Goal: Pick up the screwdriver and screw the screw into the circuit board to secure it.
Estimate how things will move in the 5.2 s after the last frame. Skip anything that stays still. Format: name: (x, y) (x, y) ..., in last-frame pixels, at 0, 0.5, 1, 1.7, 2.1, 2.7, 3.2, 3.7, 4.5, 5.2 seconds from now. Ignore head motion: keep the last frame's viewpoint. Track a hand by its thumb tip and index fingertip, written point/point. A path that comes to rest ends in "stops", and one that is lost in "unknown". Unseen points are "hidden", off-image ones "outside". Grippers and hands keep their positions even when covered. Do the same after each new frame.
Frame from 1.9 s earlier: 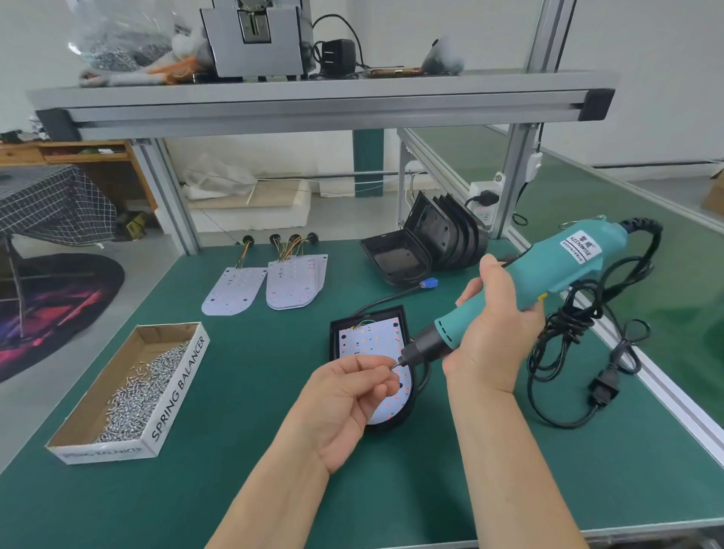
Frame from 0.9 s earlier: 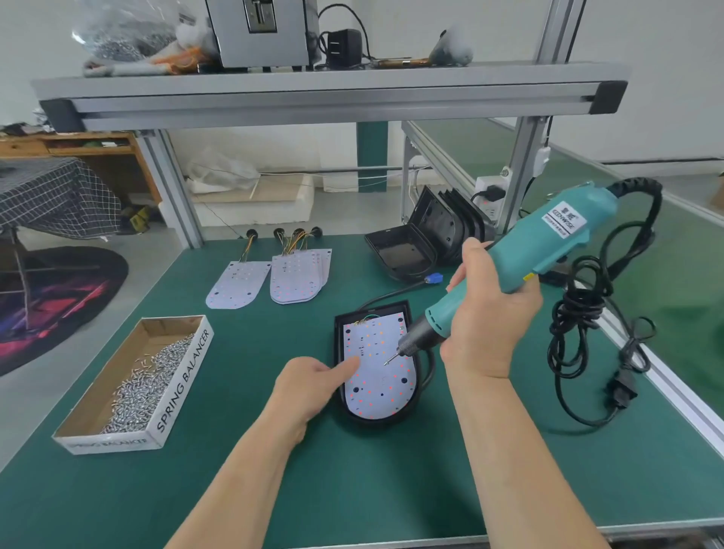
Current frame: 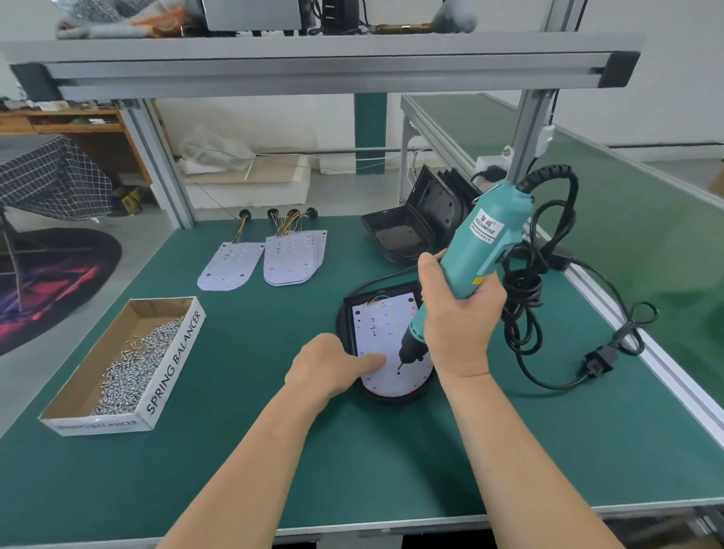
teal electric screwdriver: (466, 266) (471, 267) (461, 268) (498, 260) (500, 260) (496, 235) (483, 231) (480, 234) (456, 204) (412, 208)
small silver screw: hidden hidden hidden hidden (346, 355) (347, 332) (355, 326) (359, 326) (374, 299) (368, 302)
left hand: (381, 357)/(329, 355) (386, 356)/(358, 354) (384, 356)/(360, 354) (372, 338)/(344, 358) (320, 354)/(329, 341) (341, 329)/(349, 335) (349, 330)/(361, 329) (352, 333)/(365, 328) (378, 330)/(339, 338) (388, 334)/(379, 336)
right hand: (428, 253)/(435, 273) (432, 255)/(441, 277) (423, 259)/(434, 284) (459, 238)/(461, 259) (473, 232)/(478, 254) (469, 209)/(471, 230) (453, 209)/(457, 234) (451, 213)/(457, 234) (428, 192)/(431, 208) (386, 203)/(398, 230)

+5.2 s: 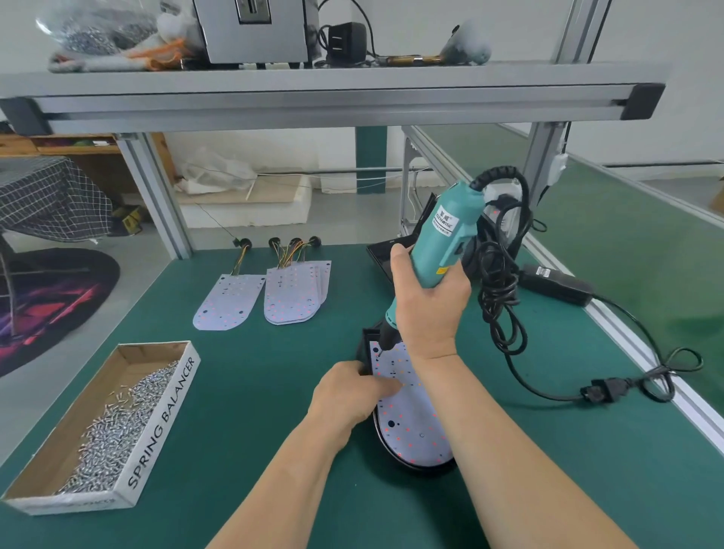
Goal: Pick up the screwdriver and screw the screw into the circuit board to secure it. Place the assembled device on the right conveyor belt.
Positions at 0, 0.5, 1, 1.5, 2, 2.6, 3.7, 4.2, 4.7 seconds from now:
teal electric screwdriver: (432, 258) (421, 256) (414, 256) (411, 253) (448, 255) (556, 342) (580, 357) stops
assembled black casing with circuit board: (408, 401) (407, 402) (406, 403) (407, 403) (408, 401) (410, 398) (403, 397) (485, 374) hidden
left hand: (401, 387)/(390, 385) (399, 386)/(393, 381) (399, 387)/(390, 384) (398, 387)/(391, 382) (397, 387)/(387, 382) (394, 388)/(386, 388) (396, 383)/(370, 388) (347, 354)/(360, 384) unknown
right hand: (400, 245)/(412, 273) (387, 247)/(404, 271) (380, 249)/(399, 272) (376, 250)/(401, 271) (412, 237)/(421, 264) (525, 349)/(573, 329) (422, 374)/(436, 370) (525, 357)/(521, 347) unknown

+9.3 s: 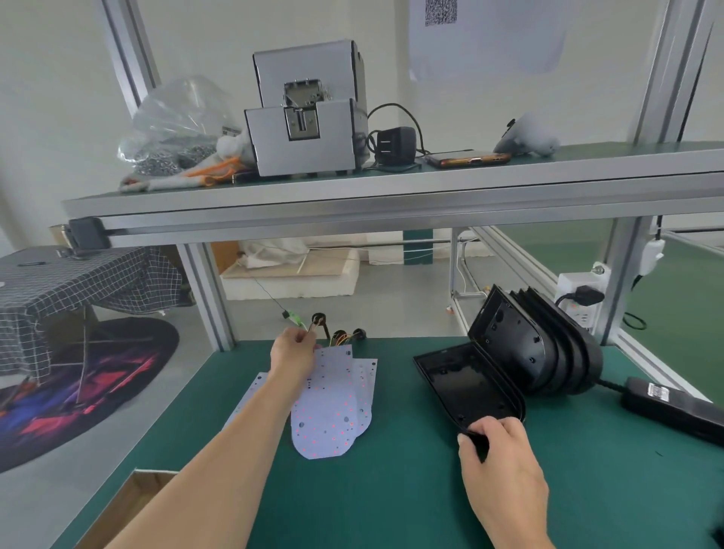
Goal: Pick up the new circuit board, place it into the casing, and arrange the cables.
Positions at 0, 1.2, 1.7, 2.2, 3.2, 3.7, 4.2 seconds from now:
white circuit board with cable: (324, 403) hidden (291, 509) outside outside outside outside
black plastic casing: (469, 387) outside outside outside outside outside outside
right hand: (460, 432)/(467, 436) outside/(479, 488) (510, 494)/(490, 501) (522, 491)/(509, 526) outside outside (520, 468)/(493, 443)

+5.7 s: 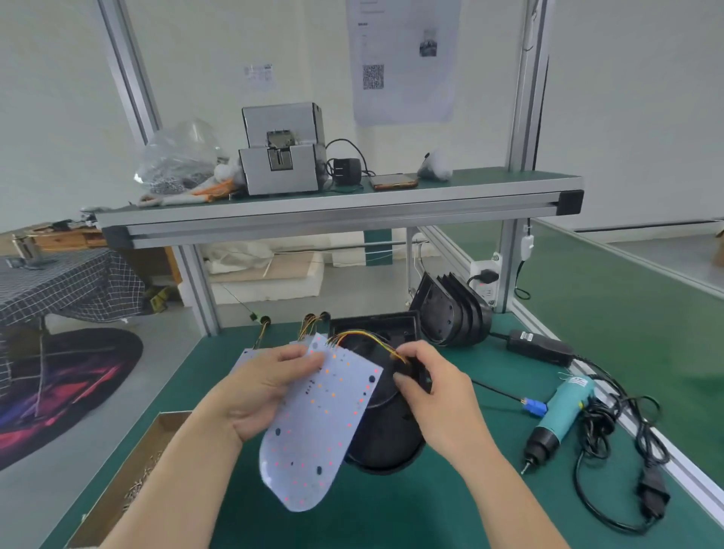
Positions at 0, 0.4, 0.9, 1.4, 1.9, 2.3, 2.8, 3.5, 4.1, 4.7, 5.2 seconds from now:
white circuit board with cable: (318, 424) (335, 447) (336, 456) (339, 456) (337, 448) (335, 453) (346, 468) (343, 475) (351, 488) (353, 435) (356, 440)
black plastic casing: (387, 396) (390, 409) (389, 432) (378, 434) (378, 434) (389, 453) (396, 465) (390, 462) (383, 406) (370, 442) (373, 442)
left hand: (325, 359)/(328, 371) (337, 389)/(340, 396) (339, 395)/(333, 402) (345, 387)/(322, 418) (338, 375)/(352, 391) (332, 374)/(349, 395) (345, 387)/(365, 412) (348, 393)/(369, 424) (381, 419)/(354, 450) (356, 360)/(370, 387) (361, 358)/(353, 389)
right hand: (396, 377)/(393, 363) (389, 393)/(406, 379) (395, 356)/(424, 369) (409, 349)/(417, 327) (392, 350)/(390, 337) (398, 369)/(410, 368) (389, 377)/(403, 380) (385, 405)/(395, 403) (393, 420)/(387, 415) (417, 343)/(380, 374) (430, 335)/(431, 390)

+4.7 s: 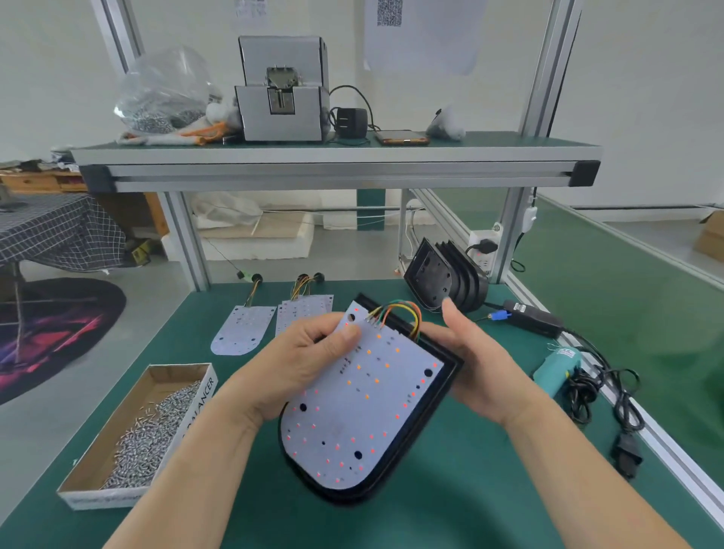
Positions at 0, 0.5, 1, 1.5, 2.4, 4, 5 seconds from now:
white circuit board with cable: (356, 396) (360, 401) (361, 400) (382, 411) (382, 395) (383, 439) (351, 417)
black plastic casing: (371, 403) (374, 403) (377, 403) (389, 415) (386, 408) (381, 437) (354, 419)
left hand: (363, 322)/(375, 350) (370, 321)/(356, 352) (361, 311)/(373, 345) (364, 319)/(360, 320) (346, 312)/(375, 320) (379, 365)/(360, 327) (351, 352)/(334, 331)
right hand: (425, 308)/(383, 338) (437, 301)/(434, 355) (422, 348)/(424, 346) (454, 314)/(402, 321) (408, 331)/(425, 334) (400, 388)/(399, 402) (390, 335)/(384, 343)

